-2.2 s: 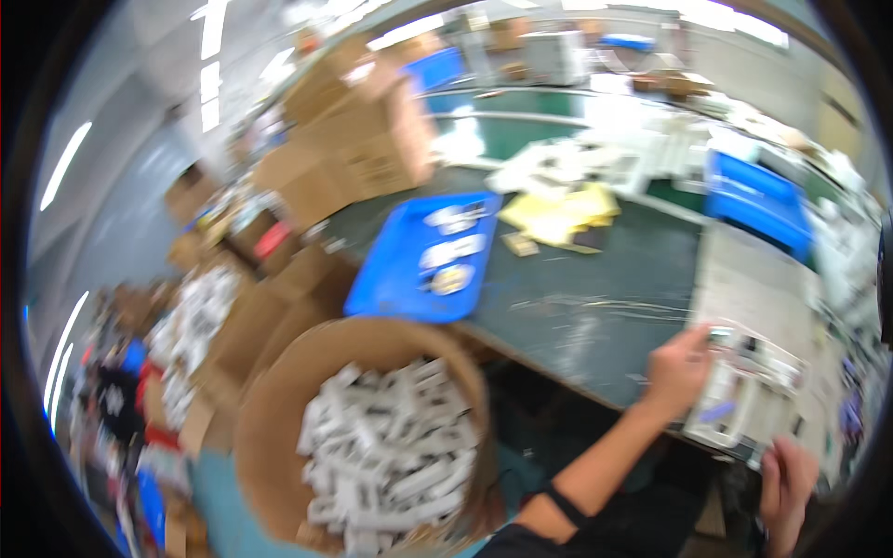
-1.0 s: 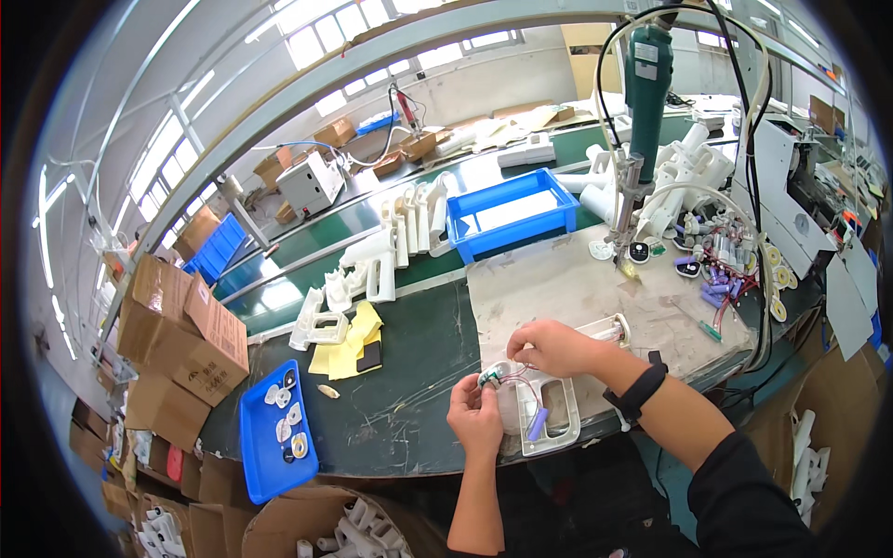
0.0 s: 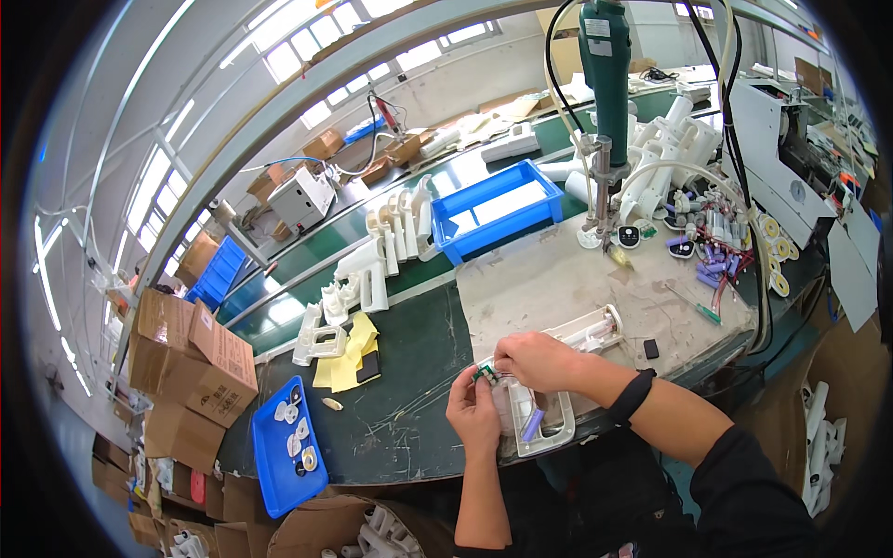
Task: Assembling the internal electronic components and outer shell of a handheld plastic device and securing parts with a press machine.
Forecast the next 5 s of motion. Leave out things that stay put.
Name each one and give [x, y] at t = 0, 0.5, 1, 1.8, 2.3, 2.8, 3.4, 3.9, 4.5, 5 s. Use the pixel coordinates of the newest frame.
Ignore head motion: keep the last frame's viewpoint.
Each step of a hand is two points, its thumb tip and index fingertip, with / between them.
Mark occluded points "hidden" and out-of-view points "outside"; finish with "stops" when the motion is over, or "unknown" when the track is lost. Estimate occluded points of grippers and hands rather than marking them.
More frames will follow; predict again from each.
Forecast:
small green circuit board with wires: [484, 372] [487, 371] [486, 370] [497, 346] [503, 345] [511, 345] [486, 370] [482, 373] stops
left hand: [484, 379]/[477, 367] [486, 379]/[477, 366] [491, 375]/[477, 361] [503, 350]/[491, 332] [507, 349]/[496, 331] [510, 352]/[496, 333] [490, 376]/[481, 363] [484, 379]/[475, 365] stops
right hand: [500, 366]/[502, 362] [500, 370]/[500, 364] [506, 366]/[507, 362] [521, 335]/[523, 333] [526, 334]/[527, 333] [532, 336]/[532, 333] [515, 367]/[510, 362] [508, 370]/[504, 363] stops

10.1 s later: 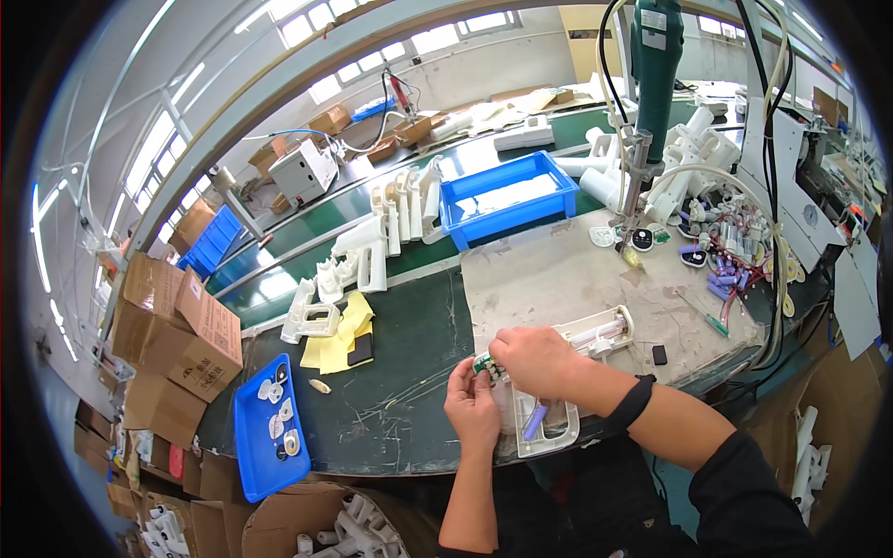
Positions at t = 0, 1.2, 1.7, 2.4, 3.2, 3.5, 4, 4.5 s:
small green circuit board with wires: [483, 364] [481, 365] [482, 366] [480, 366] [508, 351] [505, 333] stops
right hand: [510, 364]/[505, 356] [510, 368]/[503, 357] [510, 365]/[503, 358] [509, 365]/[502, 358] [529, 345]/[530, 343] [530, 321]/[530, 319] stops

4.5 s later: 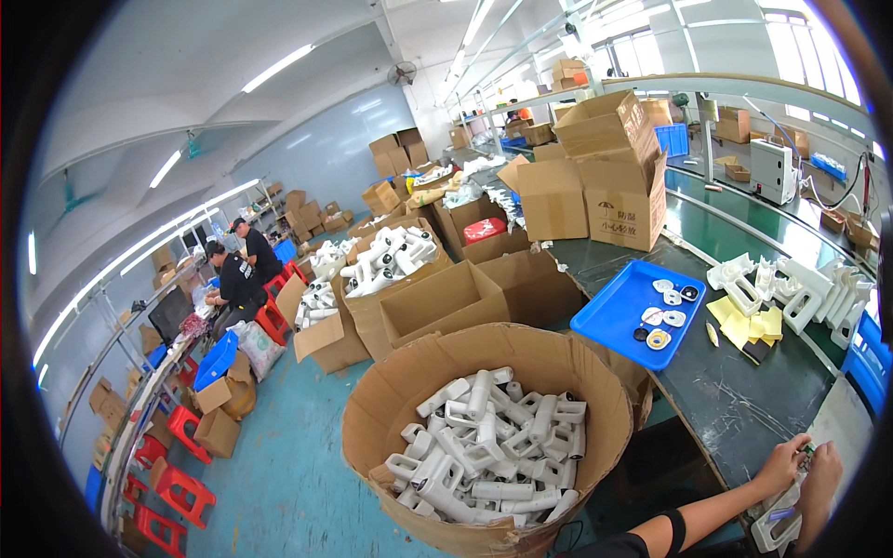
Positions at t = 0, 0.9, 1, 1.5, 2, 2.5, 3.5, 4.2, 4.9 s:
right hand: [817, 461]/[818, 462] [815, 460]/[815, 462] [816, 461]/[816, 461] [814, 462]/[816, 461] [814, 465]/[817, 462] [814, 464]/[816, 462] [818, 467]/[820, 465] [814, 463]/[817, 463] [801, 472]/[806, 461]

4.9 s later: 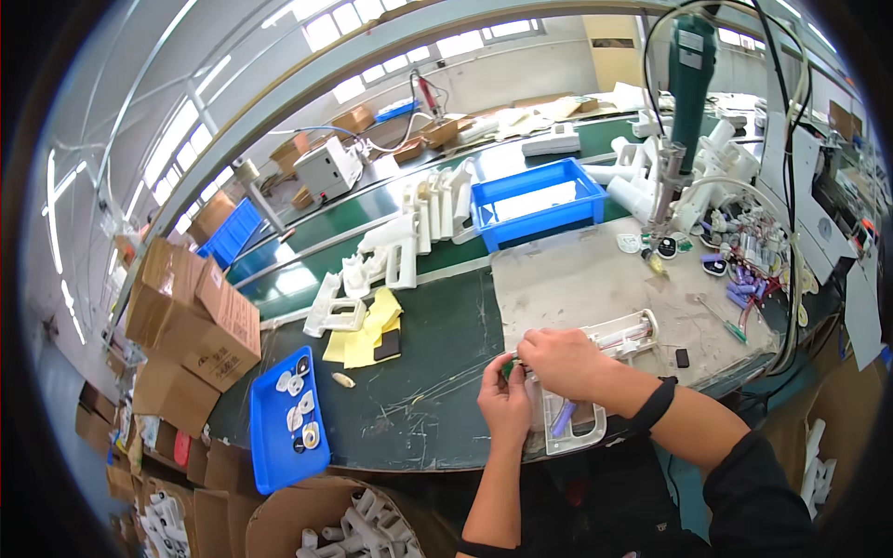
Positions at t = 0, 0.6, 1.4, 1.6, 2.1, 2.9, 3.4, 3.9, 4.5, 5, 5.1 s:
small green circuit board with wires: [509, 367] [504, 367] [501, 370] [503, 368] [506, 367] [545, 341] [526, 329] stops
left hand: [520, 366]/[511, 355] [509, 368]/[503, 358] [511, 368]/[505, 357] [509, 367]/[505, 358] [509, 368]/[506, 358] [538, 351]/[534, 335] [535, 332]/[516, 313] [534, 335]/[515, 316] stops
right hand: [540, 364]/[533, 354] [528, 366]/[524, 358] [529, 366]/[525, 360] [530, 365]/[527, 359] [531, 367]/[527, 358] [557, 335]/[561, 332] [531, 335]/[534, 326] [538, 333]/[544, 325] [543, 327]/[548, 325] stops

